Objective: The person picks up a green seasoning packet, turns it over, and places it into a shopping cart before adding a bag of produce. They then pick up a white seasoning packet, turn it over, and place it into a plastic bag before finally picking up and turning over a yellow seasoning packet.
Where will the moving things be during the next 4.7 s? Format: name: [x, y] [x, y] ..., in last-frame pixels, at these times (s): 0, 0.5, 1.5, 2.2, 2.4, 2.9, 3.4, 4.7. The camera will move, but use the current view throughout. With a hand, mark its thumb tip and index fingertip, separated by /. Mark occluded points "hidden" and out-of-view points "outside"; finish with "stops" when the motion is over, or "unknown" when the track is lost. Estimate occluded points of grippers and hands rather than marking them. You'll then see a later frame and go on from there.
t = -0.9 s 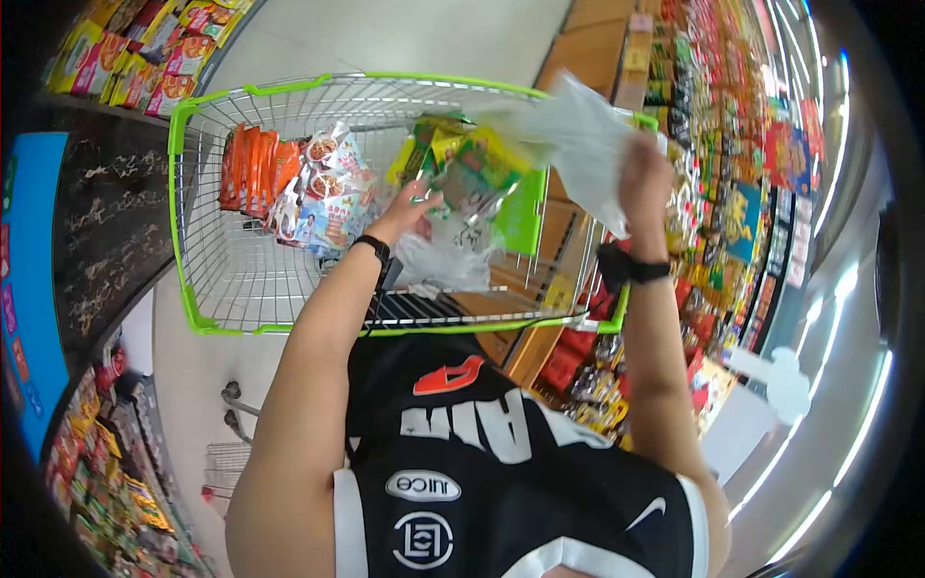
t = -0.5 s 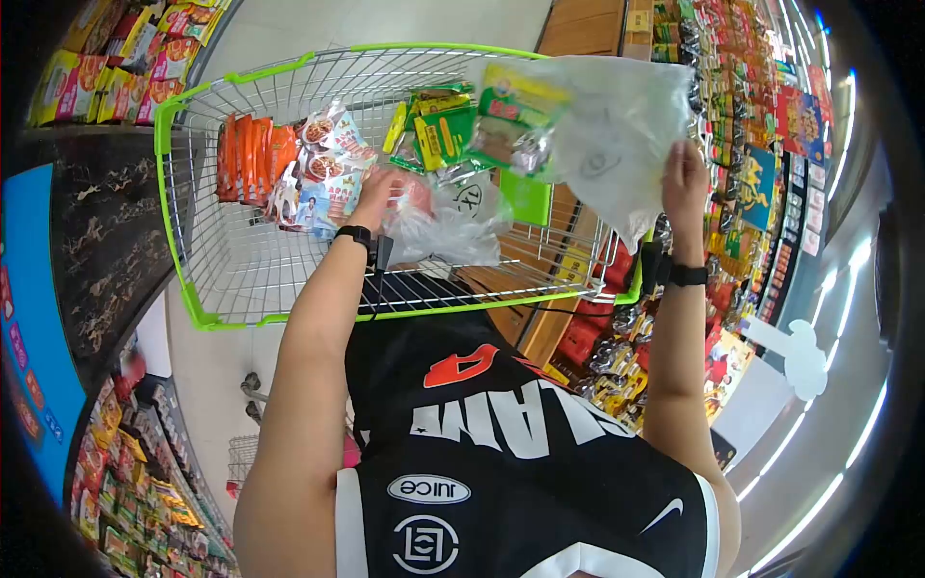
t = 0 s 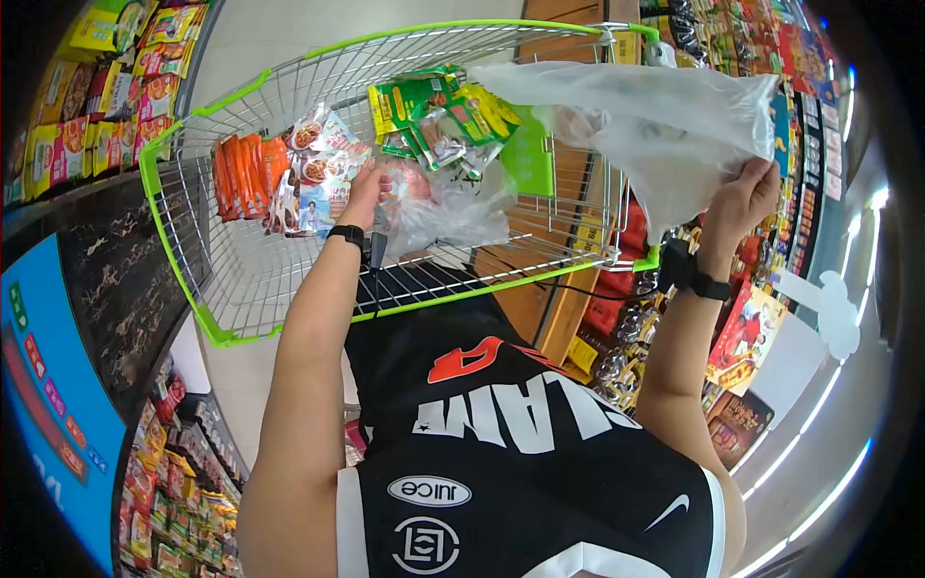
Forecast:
empty translucent plastic bag: [658, 133] [667, 148] [509, 214] [472, 210] [465, 211] [458, 197] [456, 198] [404, 171]
plastic bag of red packets: [426, 202] [424, 201] [431, 197] [422, 183] [430, 171] [436, 177] [493, 163] [453, 188]
left hand: [383, 165]/[387, 168] [390, 167]/[394, 167] [518, 250]/[532, 226] [406, 200]/[384, 184] [416, 200]/[406, 161] [402, 195]/[403, 191] [451, 208]/[455, 204] [409, 216]/[403, 202]
right hand: [764, 156]/[745, 166] [769, 195]/[759, 178] [526, 213]/[530, 174] [445, 233]/[442, 218] [439, 216]/[436, 215] [443, 220]/[438, 211] [439, 228]/[432, 219] [473, 125]/[479, 129]

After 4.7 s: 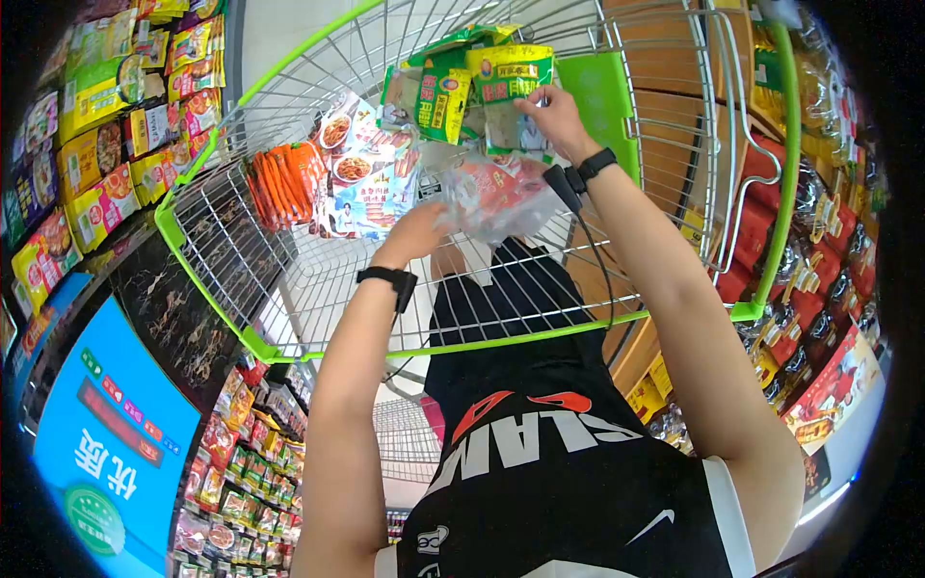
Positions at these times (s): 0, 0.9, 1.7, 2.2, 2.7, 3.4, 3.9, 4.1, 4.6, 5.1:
green and yellow seasoning packet: [513, 97] [339, 496] [383, 550] [370, 538] [345, 509] [370, 526] [361, 526] [365, 521] [370, 527] [388, 524]
plastic bag of red packets: [496, 195] [476, 509] hidden hidden hidden hidden hidden hidden hidden hidden
shopping cart with red trim: [408, 441] [408, 441] [435, 477] [430, 465] [420, 469] [416, 481] [409, 488] [406, 490] stops
left hand: [449, 227]/[444, 207] [410, 481]/[362, 483] [486, 468]/[470, 473] [482, 463]/[473, 460] [477, 471]/[467, 467] [463, 485]/[454, 480] [450, 493]/[443, 489] [448, 494]/[441, 491] stops
right hand: [520, 103]/[530, 108] [412, 512]/[372, 502] [391, 548]/[399, 543] [370, 537]/[370, 532] [358, 507]/[349, 502] [383, 525]/[373, 521] [373, 525]/[361, 522] [374, 520]/[365, 518] [376, 526]/[366, 523] [398, 523]/[383, 522]

